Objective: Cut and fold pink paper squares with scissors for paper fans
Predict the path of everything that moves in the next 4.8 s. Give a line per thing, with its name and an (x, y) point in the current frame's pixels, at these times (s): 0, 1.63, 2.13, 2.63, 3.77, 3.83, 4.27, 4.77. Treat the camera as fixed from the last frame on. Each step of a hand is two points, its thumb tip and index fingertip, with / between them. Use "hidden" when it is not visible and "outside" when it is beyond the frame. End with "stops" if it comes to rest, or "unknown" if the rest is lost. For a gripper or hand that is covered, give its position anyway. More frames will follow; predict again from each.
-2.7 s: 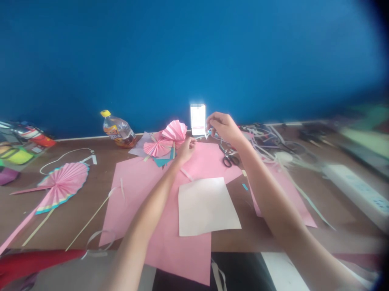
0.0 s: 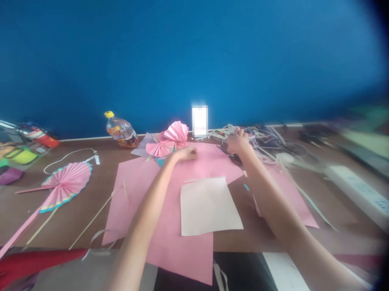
thin roll of double-sided tape: hidden (238, 121) (240, 120) (242, 113) (241, 111) (241, 111) (239, 112) (238, 112)
tangle of white paper strips: (244, 141) (244, 145) (243, 142) (250, 151) stops
left hand: (198, 158)/(195, 158) (235, 134)/(231, 141) (246, 139)/(237, 147) (249, 144)/(247, 138) (228, 133)/(231, 122) (225, 133)/(230, 123) (226, 153)/(225, 151) (224, 155)/(220, 156)
right hand: (230, 147)/(232, 137) (235, 117)/(234, 111) (236, 117)/(236, 110) (243, 106)/(243, 100) (242, 104)/(242, 99) (243, 105)/(242, 99) (239, 107)/(238, 102) (240, 108)/(239, 102)

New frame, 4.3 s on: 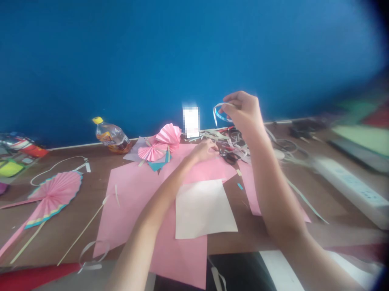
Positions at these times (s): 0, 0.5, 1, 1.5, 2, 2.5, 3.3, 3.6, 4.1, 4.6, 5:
thin roll of double-sided tape: (225, 112) (225, 113) (231, 109) (208, 130) (209, 136) (210, 141) hidden hidden hidden hidden hidden
left hand: (218, 153)/(217, 151) (216, 156)/(212, 157) (230, 128)/(234, 125) (191, 128)/(202, 136) (184, 148)/(185, 147) (179, 156)/(179, 158) (177, 157)/(177, 156) stops
right hand: (225, 108)/(223, 103) (225, 108)/(224, 103) (232, 103)/(231, 97) (209, 124)/(207, 122) (205, 133)/(202, 134) (207, 143)/(206, 144) (212, 144)/(211, 143) stops

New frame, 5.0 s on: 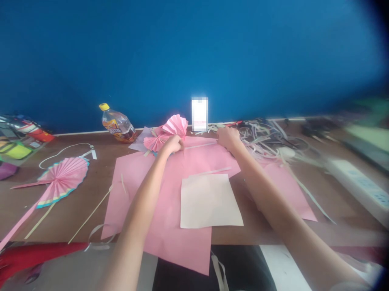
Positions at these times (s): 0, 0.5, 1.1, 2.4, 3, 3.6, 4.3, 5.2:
left hand: (182, 151)/(184, 149) (182, 151)/(185, 149) (179, 149)/(182, 147) (205, 148)/(205, 140) (206, 148)/(208, 140) (206, 148)/(209, 142) (206, 149)/(210, 143) (203, 146)/(204, 144)

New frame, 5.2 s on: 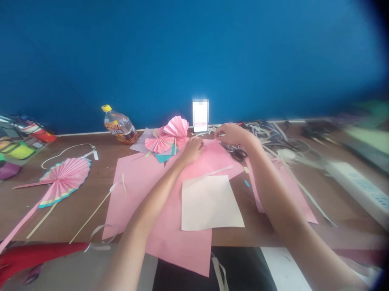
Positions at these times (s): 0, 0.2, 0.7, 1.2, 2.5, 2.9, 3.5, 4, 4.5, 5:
small pink paper square: (205, 159) (206, 159) (203, 156) (189, 153) (190, 153) (191, 154) (204, 148) (205, 148) (212, 143) (210, 150)
thin roll of double-sided tape: (221, 134) (219, 133) (216, 129) (224, 119) hidden hidden hidden hidden hidden hidden
left hand: (204, 147)/(205, 146) (210, 143)/(212, 140) (203, 133)/(202, 139) (189, 124)/(189, 133) (197, 126)/(196, 128) (197, 128)/(194, 132) (195, 128)/(192, 135) (196, 129)/(185, 135) (191, 130)/(187, 134) (195, 129)/(193, 131)
right hand: (220, 139)/(216, 140) (217, 137)/(213, 140) (211, 133)/(208, 136) (215, 122)/(211, 123) (211, 134)/(207, 130) unknown

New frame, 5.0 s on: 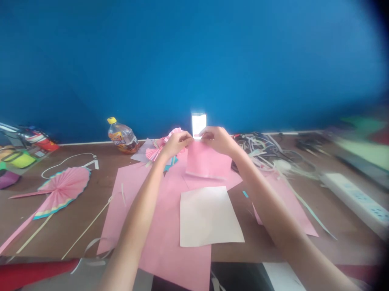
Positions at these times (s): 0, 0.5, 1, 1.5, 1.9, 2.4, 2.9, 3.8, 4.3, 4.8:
small pink paper square: (208, 161) (209, 157) (207, 162) (206, 166) (204, 167) (203, 167) stops
left hand: (194, 141)/(192, 142) (197, 138)/(193, 141) (199, 140)/(199, 142) (202, 143)/(201, 145) (200, 145)/(199, 149) (201, 145)/(201, 148) (201, 147)/(199, 150) (198, 147)/(199, 151) stops
right hand: (204, 140)/(199, 138) (208, 136)/(203, 137) (201, 137)/(198, 139) (203, 139)/(202, 144) (207, 141)/(203, 146) (204, 142)/(201, 147) (205, 143)/(201, 148) (203, 144)/(202, 148) (204, 144)/(201, 148) (204, 144)/(204, 146)

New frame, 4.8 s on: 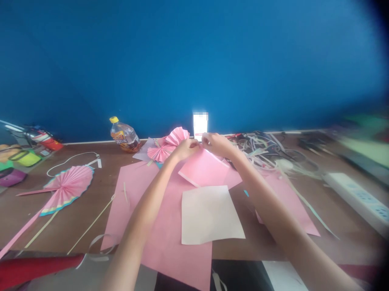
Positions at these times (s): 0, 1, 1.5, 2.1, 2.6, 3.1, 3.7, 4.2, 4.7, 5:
small pink paper square: (204, 168) (190, 163) (194, 168) (195, 165) (195, 165) (198, 172) (202, 183) stops
cream paper square: (210, 214) (210, 214) (210, 214) (214, 220) (211, 228) (211, 197) (204, 162) (205, 143) (200, 149) (195, 148)
left hand: (199, 148)/(199, 150) (181, 146)/(179, 149) (185, 150)/(182, 152) (190, 152)/(189, 152) (190, 152)/(190, 152) unknown
right hand: (206, 143)/(206, 145) (282, 111)/(284, 109) (231, 137)/(229, 137) (192, 203)/(191, 196) (195, 196)/(188, 196) (199, 171)/(199, 173) (210, 139)/(210, 142) (224, 128)/(220, 127) (239, 165)/(232, 156) (239, 161)/(235, 152)

